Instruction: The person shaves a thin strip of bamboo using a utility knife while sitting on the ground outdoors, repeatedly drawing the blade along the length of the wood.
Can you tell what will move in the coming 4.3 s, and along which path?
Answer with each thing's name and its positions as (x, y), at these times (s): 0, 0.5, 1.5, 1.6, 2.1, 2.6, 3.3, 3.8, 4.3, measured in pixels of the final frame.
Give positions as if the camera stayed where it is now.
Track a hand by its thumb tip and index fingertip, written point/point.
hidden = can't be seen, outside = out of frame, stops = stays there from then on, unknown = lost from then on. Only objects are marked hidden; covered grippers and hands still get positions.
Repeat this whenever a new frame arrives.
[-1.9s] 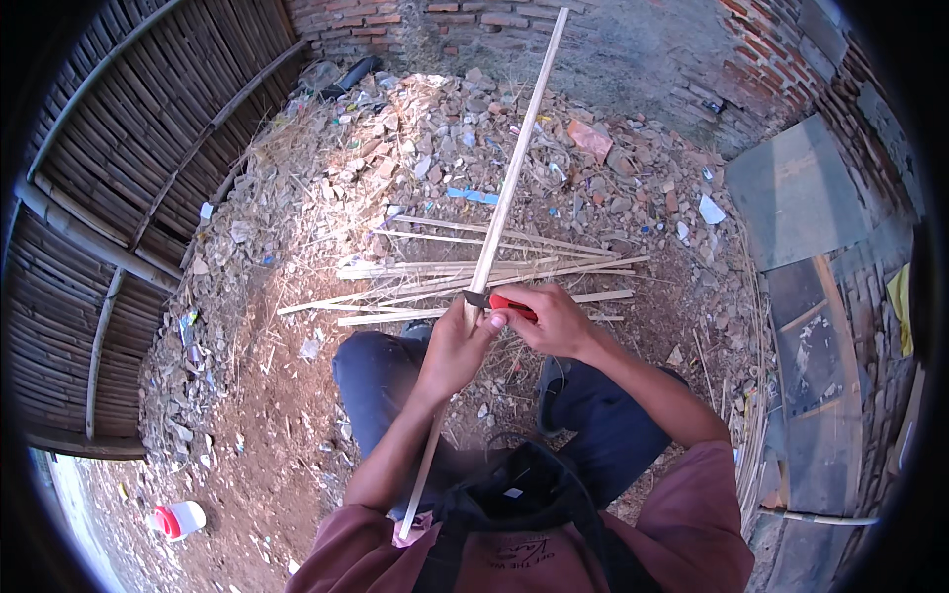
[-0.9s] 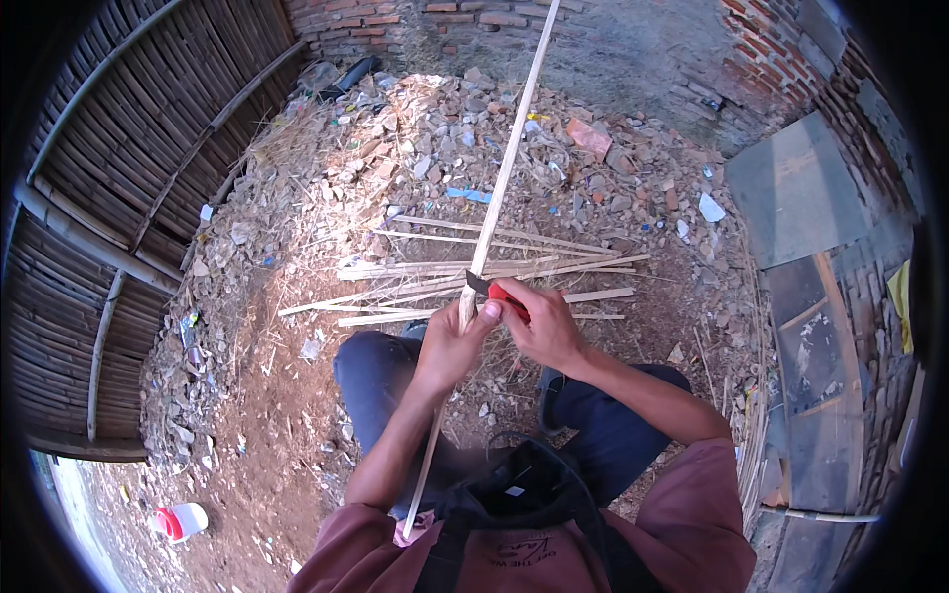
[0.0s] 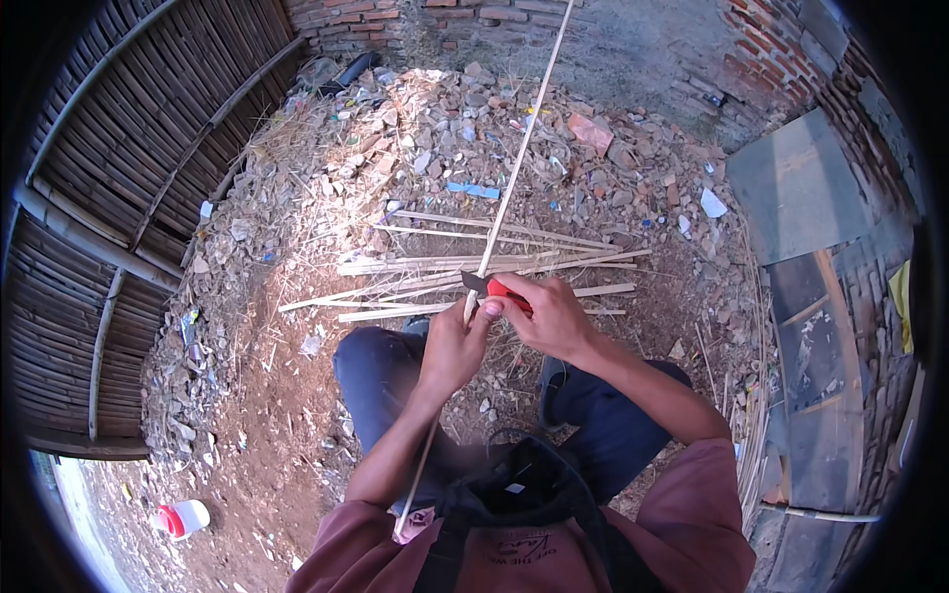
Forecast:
long bamboo strip: (485, 264) (483, 262) (482, 266) (481, 268) (479, 278) (483, 267) (476, 263) (509, 291) (513, 284)
red utility knife: (504, 294) (508, 295) (504, 292) (504, 289) (556, 247) (507, 306) (505, 294) (645, 176) (578, 228)
left hand: (499, 305)/(487, 314) (496, 304)/(479, 298) (495, 303)/(480, 308) (494, 305)/(478, 312) (489, 315)/(471, 324) (496, 313)/(474, 321) (487, 305)/(476, 307) (495, 358)/(467, 366) (495, 348)/(479, 350)
right hand: (492, 304)/(493, 288) (501, 307)/(498, 295) (496, 300)/(495, 287) (506, 279)/(506, 268) (546, 252)/(546, 244) (496, 317)/(493, 298) (492, 301)/(494, 282) (626, 162)/(617, 160) (547, 223)/(537, 206)

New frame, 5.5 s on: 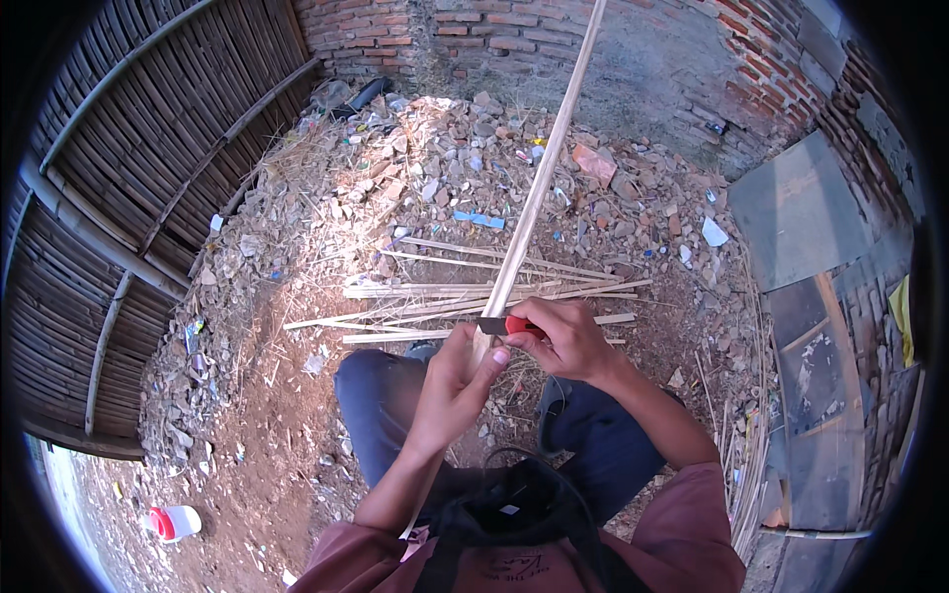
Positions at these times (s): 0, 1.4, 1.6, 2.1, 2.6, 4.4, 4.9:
long bamboo strip: (510, 267) (500, 265) (497, 265) (495, 265) (485, 271) stops
left hand: (504, 349)/(497, 343) (497, 337)/(480, 350) (491, 336)/(487, 327) (494, 322)/(487, 334) (495, 327)/(494, 336) (506, 335)/(489, 332) (505, 332)/(489, 329)
right hand: (507, 339)/(515, 323) (501, 338)/(500, 319) (497, 335)/(498, 314) (502, 322)/(504, 299) (509, 317)/(509, 297) (508, 326)/(505, 309) (504, 328)/(502, 307)

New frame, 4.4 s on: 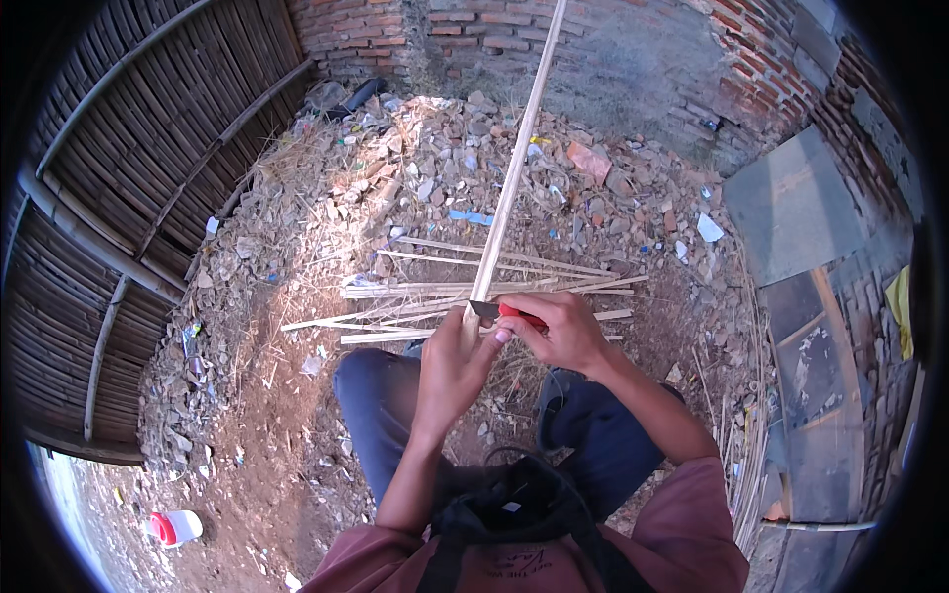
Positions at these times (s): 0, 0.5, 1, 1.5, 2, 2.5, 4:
long bamboo strip: (488, 265) (484, 268) (485, 267) (493, 264) (489, 276) (485, 289) (482, 283)
red utility knife: (515, 314) (512, 315) (511, 313) (526, 294) (536, 267) (573, 251) (500, 326)
left hand: (503, 332)/(486, 328) (502, 328)/(487, 325) (503, 326)/(488, 330) (501, 323)/(490, 341) (495, 331)/(485, 346) (488, 345)/(485, 358) (501, 346)/(495, 342)
right hand: (505, 323)/(502, 305) (502, 325)/(499, 304) (503, 321)/(501, 299) (513, 302)/(514, 279) (527, 265)/(530, 248) (561, 255)/(560, 247) (493, 338)/(488, 320)

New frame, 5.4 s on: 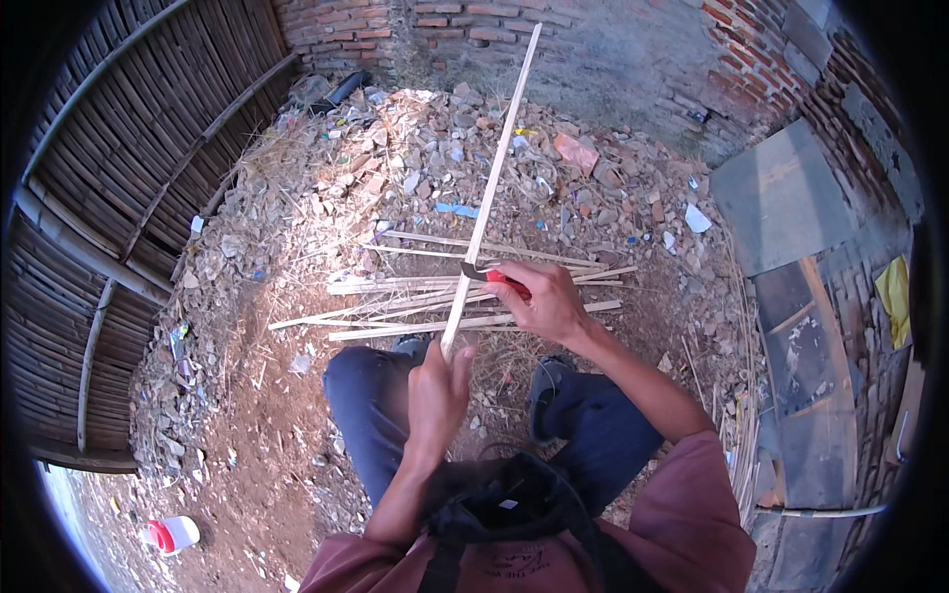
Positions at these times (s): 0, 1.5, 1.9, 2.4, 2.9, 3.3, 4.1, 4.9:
long bamboo strip: (463, 286) (498, 288) (514, 297) (490, 277) (484, 278) (477, 279) stops
red utility knife: (503, 280) (546, 289) (567, 277) (521, 305) (496, 347) (492, 351) (490, 344) (490, 340)
left hand: (470, 350)/(455, 365) (476, 361)/(486, 393) (490, 360)/(496, 371) (488, 359)/(485, 364) (500, 367)/(483, 353) (495, 367)/(473, 348) (488, 355)/(480, 354) (477, 350)/(468, 360)
right hand: (495, 279)/(496, 267) (514, 290)/(504, 283) (534, 267)/(528, 268) (508, 320)/(509, 300) (488, 365)/(486, 338) (487, 367)/(479, 337) (489, 357)/(480, 329) (481, 353)/(483, 335)

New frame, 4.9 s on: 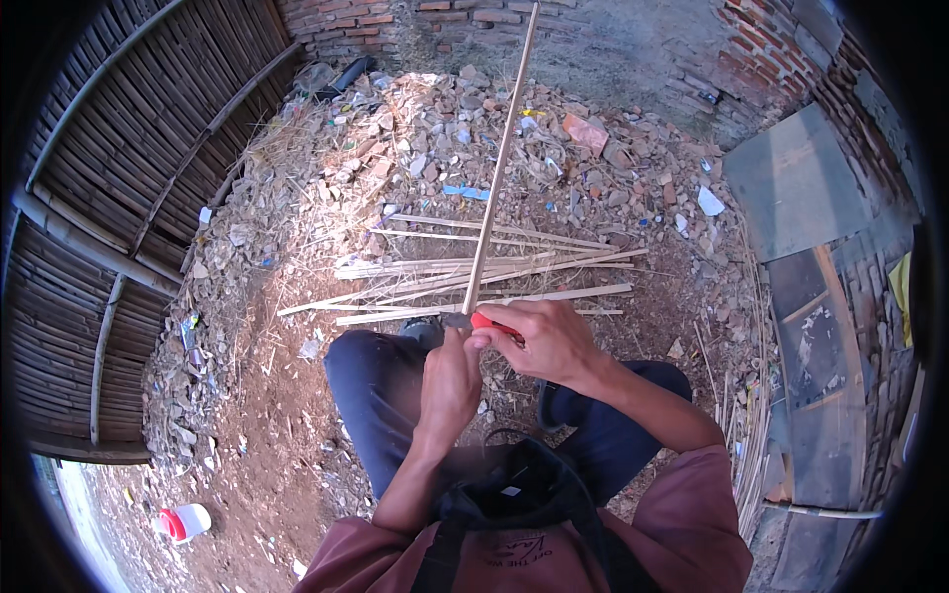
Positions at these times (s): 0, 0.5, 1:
right hand: (479, 337)/(483, 319) (488, 329)/(489, 311) (492, 321)/(493, 305)

